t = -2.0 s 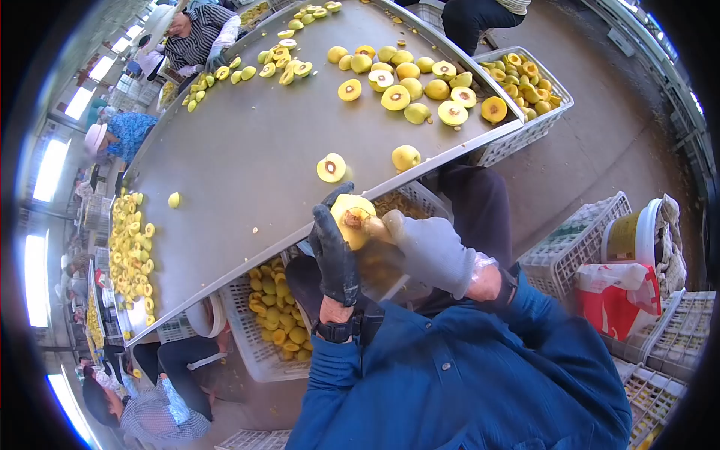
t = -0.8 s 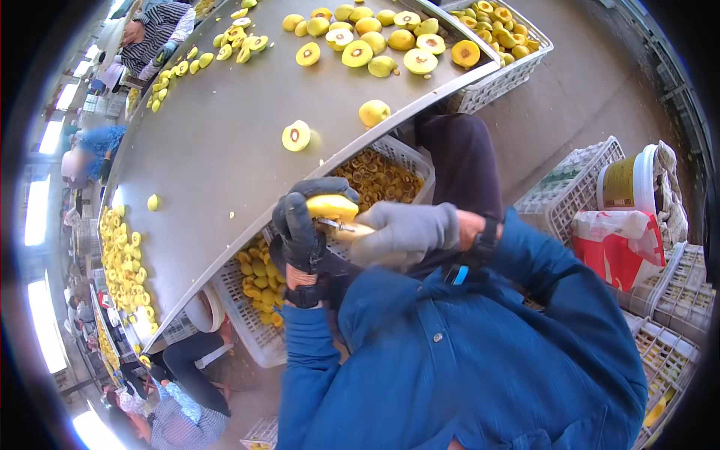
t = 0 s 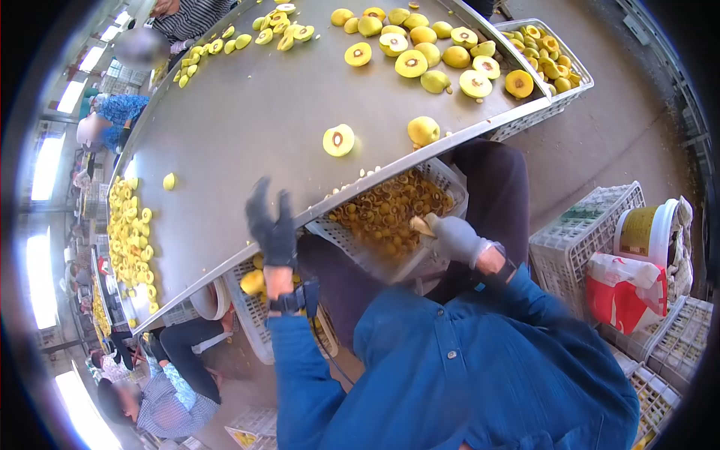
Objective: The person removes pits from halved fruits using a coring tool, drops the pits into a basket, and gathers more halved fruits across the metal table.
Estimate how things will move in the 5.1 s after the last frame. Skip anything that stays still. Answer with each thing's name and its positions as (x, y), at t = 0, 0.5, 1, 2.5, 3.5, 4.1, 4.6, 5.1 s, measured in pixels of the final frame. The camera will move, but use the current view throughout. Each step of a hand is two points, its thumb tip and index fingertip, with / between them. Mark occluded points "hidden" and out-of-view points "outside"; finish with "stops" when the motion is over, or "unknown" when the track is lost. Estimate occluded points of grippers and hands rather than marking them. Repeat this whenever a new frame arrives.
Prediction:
wooden-handled coring tool: (422, 226) (415, 162) (436, 181) (400, 237) (408, 248) (393, 258) (391, 224) (419, 234)
yellow peach half: (339, 141) (339, 141) (359, 132) (378, 230) (394, 235) (383, 240) (296, 237) hidden
left hand: (286, 194)/(265, 179) (365, 164)/(352, 143) (369, 139)/(355, 116) (351, 241)/(358, 195) (352, 217)/(390, 190) (320, 214)/(379, 201) (249, 249)/(270, 214) (322, 97)/(311, 84)
right hand: (428, 236)/(433, 228) (406, 177)/(407, 168) (429, 195)/(429, 188) (407, 256)/(420, 244) (413, 273)/(404, 264) (396, 280)/(401, 285) (391, 237)/(403, 231) (420, 242)/(428, 238)

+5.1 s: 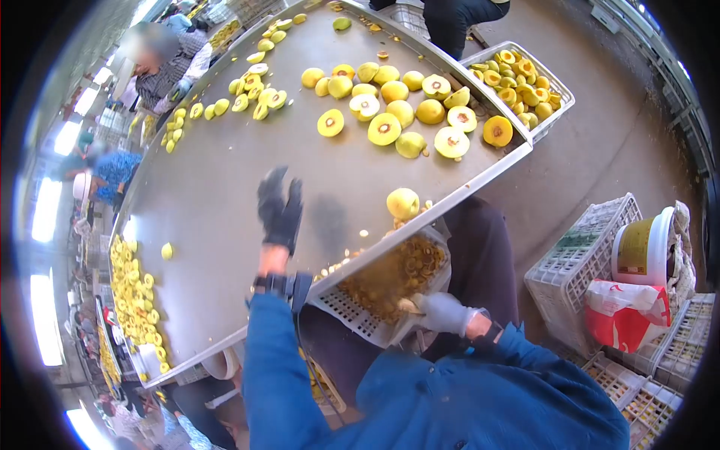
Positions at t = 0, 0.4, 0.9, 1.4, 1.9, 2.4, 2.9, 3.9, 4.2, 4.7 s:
wooden-handled coring tool: (408, 305) (413, 290) (365, 302) (361, 326) (364, 320) (371, 332) (375, 345) (409, 287) (405, 290) (425, 258)
yellow peach half: (331, 123) (345, 147) (333, 299) (337, 316) (341, 313) (352, 329) (358, 335) (269, 368) hidden hidden
yellow peach half: (384, 129) (384, 129) (384, 129) (384, 129) (384, 129) (384, 129) (384, 129) (384, 129) (384, 129) (383, 148)
left hand: (297, 183)/(285, 169) (351, 151)/(348, 134) (335, 325)/(310, 269) (335, 317)/(309, 293) (310, 324)/(328, 286) (304, 348)/(341, 294) (302, 334)/(354, 313) (237, 357)/(230, 352) (310, 208)/(299, 189) (396, 143)/(383, 138)
right hand: (410, 313)/(418, 307) (412, 298)/(416, 291) (361, 322)/(363, 299) (369, 342)/(373, 324) (376, 338)/(381, 321) (377, 350)/(380, 336) (379, 365)/(387, 367) (409, 299)/(416, 287) (407, 301)/(414, 290) (423, 270)/(427, 256)

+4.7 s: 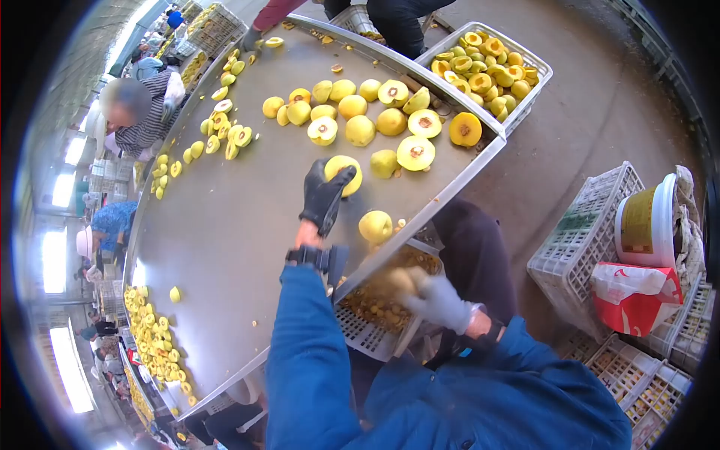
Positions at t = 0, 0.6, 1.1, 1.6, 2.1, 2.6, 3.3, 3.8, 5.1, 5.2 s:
wooden-handled coring tool: (402, 281) (329, 361) (328, 364) (348, 385) (340, 384) (381, 326) (392, 312) (382, 311) (359, 366) (359, 362)
yellow peach half: (343, 175) (298, 361) (299, 373) (326, 387) (305, 357) (274, 371) hidden hidden hidden hidden
yellow peach half: (360, 130) (360, 130) (360, 130) (360, 130) (360, 130) (360, 130) (362, 129) (297, 248) (329, 351) (333, 361)
left hand: (354, 168)/(342, 164) (280, 368)/(280, 334) (274, 381)/(279, 350) (304, 388)/(321, 365) (272, 370)/(285, 336) (257, 373)/(254, 367) (369, 135)/(356, 109) (286, 261)/(295, 246) unknown
right hand: (401, 294)/(404, 278) (342, 374)/(343, 360) (341, 381)/(343, 367) (354, 403)/(359, 392) (358, 399)/(364, 403) (383, 333)/(395, 325) (400, 321)/(402, 312) (384, 325)/(389, 311) (362, 384)/(371, 369) (365, 378)/(355, 360)

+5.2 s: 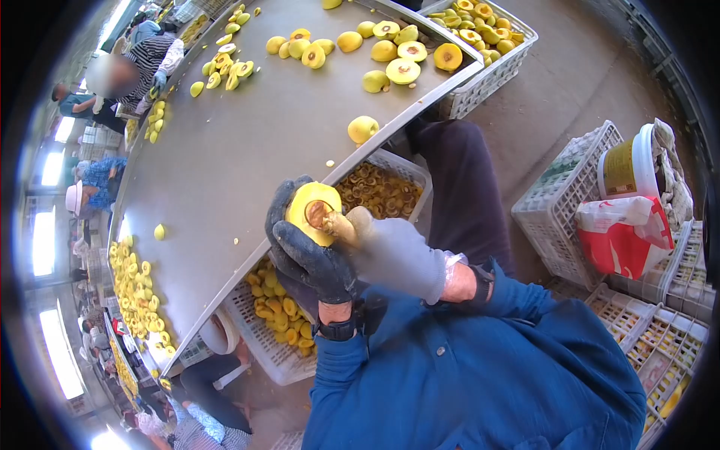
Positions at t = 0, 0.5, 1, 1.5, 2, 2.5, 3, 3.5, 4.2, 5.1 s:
wooden-handled coring tool: (341, 227) (340, 235) (335, 257) (339, 269) (321, 268) (380, 217) (389, 222) (382, 183) (330, 225) (355, 251)
yellow peach half: (314, 213) (317, 221) (313, 240) (313, 255) (283, 241) (255, 307) hidden hidden hidden hidden
greenish-yellow peach half: (375, 81) (375, 81) (375, 81) (375, 81) (375, 81) (375, 81) (376, 80) (311, 148) (303, 211) (327, 235)
left hand: (281, 224)/(289, 189) (275, 224)/(291, 193) (255, 241)/(288, 203) (270, 255)/(308, 220) (257, 242)/(280, 213) (237, 295)/(236, 286) (379, 89)/(372, 61) (310, 137)/(310, 121) (268, 217)/(288, 191) (283, 232)/(326, 206)
right hand: (347, 249)/(336, 224) (343, 257)/(349, 243) (348, 294)/(346, 295) (347, 299)/(358, 308) (321, 280)/(330, 274) (386, 230)/(389, 217) (394, 235)/(399, 228) (381, 203)/(386, 184) (334, 248)/(340, 232) (365, 277)/(371, 284)

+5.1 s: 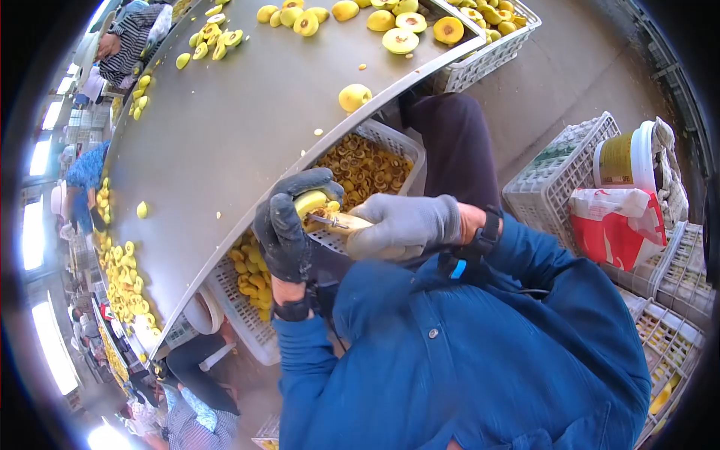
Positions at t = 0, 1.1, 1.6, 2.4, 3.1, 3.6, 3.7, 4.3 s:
wooden-handled coring tool: (344, 223) (310, 164) (295, 211) (374, 192) (339, 169) (339, 183) (341, 182) (346, 195)
greenish-yellow peach half: (314, 206) (275, 202) (269, 254) hidden hidden hidden hidden hidden
yellow peach half: (354, 98) (354, 98) (354, 98) (356, 98) (307, 157) (310, 169) (315, 168) (324, 174)
left hand: (265, 201)/(313, 173) (242, 222)/(263, 175) (261, 282)/(243, 226) (342, 112)/(369, 83) (259, 143)/(301, 121) (298, 188)/(301, 157) (300, 196)/(301, 165) (288, 156)/(316, 135)
right hand: (355, 252)/(361, 260) (307, 174)/(314, 197) (298, 244)/(301, 245) (379, 204)/(382, 193) (344, 193)/(352, 170) (352, 203)/(356, 183) (356, 203)/(359, 183) (356, 215)/(355, 201)

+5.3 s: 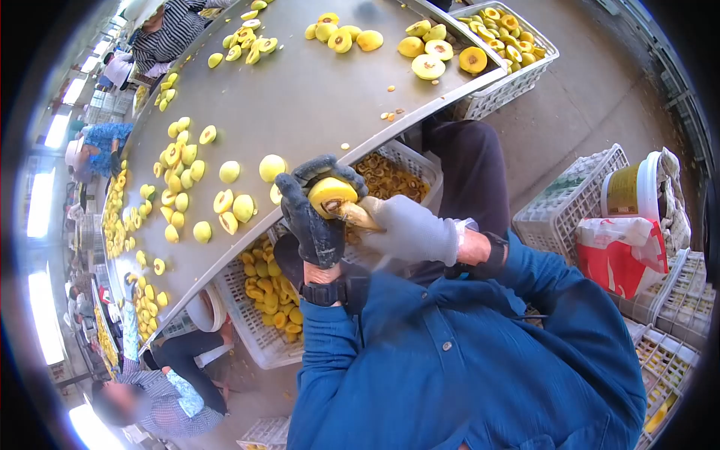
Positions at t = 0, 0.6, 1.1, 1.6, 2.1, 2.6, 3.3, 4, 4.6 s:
wooden-handled coring tool: (357, 215) (350, 223) (355, 226) (357, 220) (379, 210) (387, 235) (305, 206) (335, 167) (327, 219)
yellow peach half: (332, 197) (329, 202) (327, 214) (310, 207) (281, 205) (248, 306) hidden hidden hidden
yellow peach half: (228, 223) (228, 223) (228, 223) (228, 223) (228, 223) (228, 223) (235, 220) (306, 185) (290, 214)
left hand: (274, 186)/(325, 160) (288, 177)/(331, 180) (290, 191)/(333, 200) (279, 191)/(297, 182) (250, 224)/(269, 191) (238, 303)/(234, 301) (240, 213)/(233, 202) (296, 189)/(297, 171) (259, 210)/(276, 186)
right hand: (363, 232)/(369, 221) (346, 239)/(353, 228) (363, 244)/(360, 233) (355, 230)/(350, 216) (383, 219)/(390, 210) (387, 246)/(393, 235) (298, 228)/(301, 207) (320, 188)/(315, 176) (329, 234)/(344, 220)

